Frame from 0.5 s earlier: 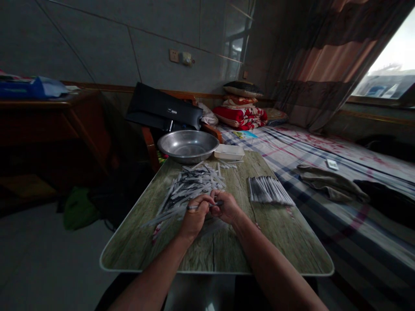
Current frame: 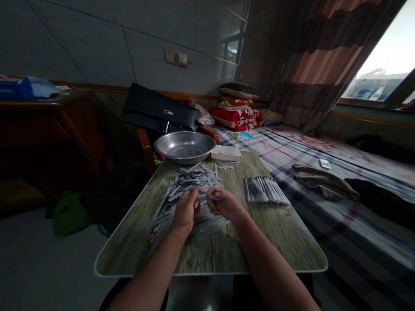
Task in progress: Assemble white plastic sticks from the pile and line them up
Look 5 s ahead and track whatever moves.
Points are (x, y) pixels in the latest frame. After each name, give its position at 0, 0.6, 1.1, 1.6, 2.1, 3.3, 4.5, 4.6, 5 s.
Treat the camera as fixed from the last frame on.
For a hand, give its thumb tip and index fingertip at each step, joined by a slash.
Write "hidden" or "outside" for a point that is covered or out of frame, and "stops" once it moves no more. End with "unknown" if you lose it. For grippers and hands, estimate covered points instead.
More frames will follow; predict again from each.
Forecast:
white plastic pen-like stick: (207, 198) (240, 188) (270, 185) (267, 184) hidden hidden hidden hidden hidden
white plastic pen-like stick: hidden hidden hidden hidden hidden (216, 196) (207, 193) (204, 196) (190, 195)
left hand: (198, 189)/(199, 192) (198, 189)/(195, 186) (203, 193)/(200, 188) (202, 193)/(200, 189) (197, 190)/(195, 189) (186, 188)/(185, 187) (202, 193)/(198, 188) (205, 194)/(206, 192) (190, 187)/(194, 189)
right hand: (216, 195)/(210, 196) (254, 197)/(253, 196) (272, 193)/(269, 192) (267, 191)/(265, 190) (260, 181)/(258, 182) (219, 198)/(217, 193) (218, 194)/(220, 191) (215, 198)/(217, 195) (223, 211)/(222, 211)

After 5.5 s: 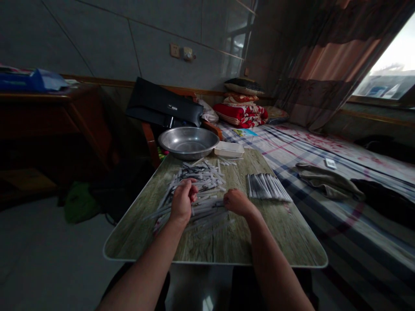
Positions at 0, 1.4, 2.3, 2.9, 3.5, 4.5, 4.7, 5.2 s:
white plastic pen-like stick: (193, 187) (198, 189) (207, 190) (189, 183) (188, 181) (191, 184) (192, 183) (203, 184)
thin dark pen refill: (219, 202) (216, 188) (217, 190) hidden hidden hidden hidden hidden
left hand: (193, 181)/(194, 182) (195, 181)/(196, 183) (201, 186)/(204, 186) (180, 178)/(184, 180) (184, 177)/(186, 179) (188, 178)/(190, 180) (189, 178)/(190, 179) (198, 182)/(197, 181)
right hand: (228, 204)/(225, 205) (228, 188)/(228, 188) (224, 187)/(224, 190) (222, 186)/(217, 180) (220, 179)/(217, 179) (217, 182)/(213, 181) (213, 178)/(211, 177) (212, 184)/(215, 181)

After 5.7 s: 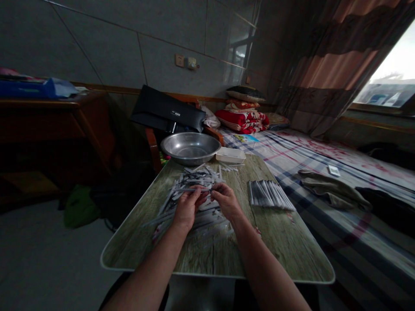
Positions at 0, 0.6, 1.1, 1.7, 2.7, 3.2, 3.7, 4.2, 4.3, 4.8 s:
white plastic pen-like stick: (202, 191) (202, 193) (202, 193) (204, 191) (203, 192) (192, 189) (196, 183) (214, 198) stops
left hand: (202, 189)/(200, 188) (203, 189)/(202, 189) (202, 189)/(200, 189) (206, 191)/(204, 190) (207, 191)/(205, 191) (197, 189)/(195, 186) (200, 189)/(201, 188) (216, 200)/(218, 203) stops
right hand: (212, 193)/(214, 189) (211, 191)/(213, 198) (211, 192)/(212, 193) (217, 186)/(213, 196) (213, 190)/(215, 195) (214, 193)/(217, 201) (219, 212)/(219, 213) (227, 184)/(227, 177) (227, 184)/(226, 178) (224, 184)/(220, 186)

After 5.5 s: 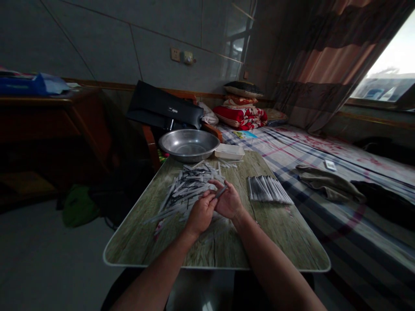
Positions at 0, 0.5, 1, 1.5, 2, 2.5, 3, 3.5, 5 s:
white plastic pen-like stick: (218, 194) (216, 194) (213, 193) (255, 172) (279, 184) (277, 189) hidden hidden hidden
left hand: (216, 199)/(222, 197) (217, 199)/(220, 202) (211, 199)/(214, 198) (208, 197)/(204, 182) (210, 199)/(209, 186) (209, 200)/(209, 187) (203, 194)/(203, 186) (197, 191)/(198, 184) (201, 190)/(203, 187)
right hand: (224, 182)/(210, 182) (223, 180)/(214, 192) (218, 183)/(216, 189) (261, 181)/(263, 181) (277, 189)/(277, 188) (277, 190)/(275, 192) (243, 197)/(241, 199) (229, 195)/(225, 196) (228, 201)/(225, 200)

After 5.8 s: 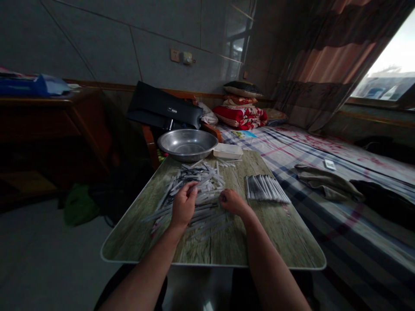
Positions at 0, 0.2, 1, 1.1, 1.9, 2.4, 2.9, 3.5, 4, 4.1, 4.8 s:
white plastic pen-like stick: (192, 187) (192, 188) (194, 188) (194, 188) (202, 195) (211, 199) (212, 196) (196, 187) (200, 191) (202, 188) (211, 192)
thin dark pen refill: hidden (215, 201) (229, 180) (229, 180) (225, 188) (221, 195) hidden hidden hidden hidden hidden
right hand: (223, 203)/(220, 203) (224, 205)/(220, 204) (242, 185)/(246, 185) (242, 186)/(246, 185) (244, 184)/(246, 185) (229, 188)/(227, 190) (234, 181)/(223, 189) (218, 184)/(212, 182) (215, 182)/(211, 180) (215, 180)/(213, 178) (219, 186)/(219, 184)

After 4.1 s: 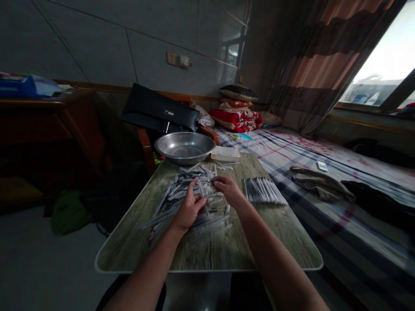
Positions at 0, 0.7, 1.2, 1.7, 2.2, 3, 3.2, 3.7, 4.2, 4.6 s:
white plastic pen-like stick: (202, 192) (211, 196) (211, 198) (210, 198) (213, 199) (211, 201) (211, 200) (211, 199) (211, 201) (195, 195)
left hand: (207, 198)/(197, 180) (212, 199)/(214, 194) (211, 205)/(214, 200) (211, 203)/(216, 206) (213, 207)/(215, 205) (211, 207)/(213, 208) (212, 208)/(214, 207) (211, 209)/(213, 208) (209, 210)/(213, 203) (204, 194)/(203, 194)
right hand: (214, 183)/(212, 182) (219, 189)/(218, 188) (217, 193)/(217, 194) (219, 193)/(218, 193) (222, 184)/(220, 198) (214, 193)/(218, 199) (216, 190)/(221, 201) (216, 190)/(221, 202) (215, 193)/(222, 202) (230, 197)/(232, 202)

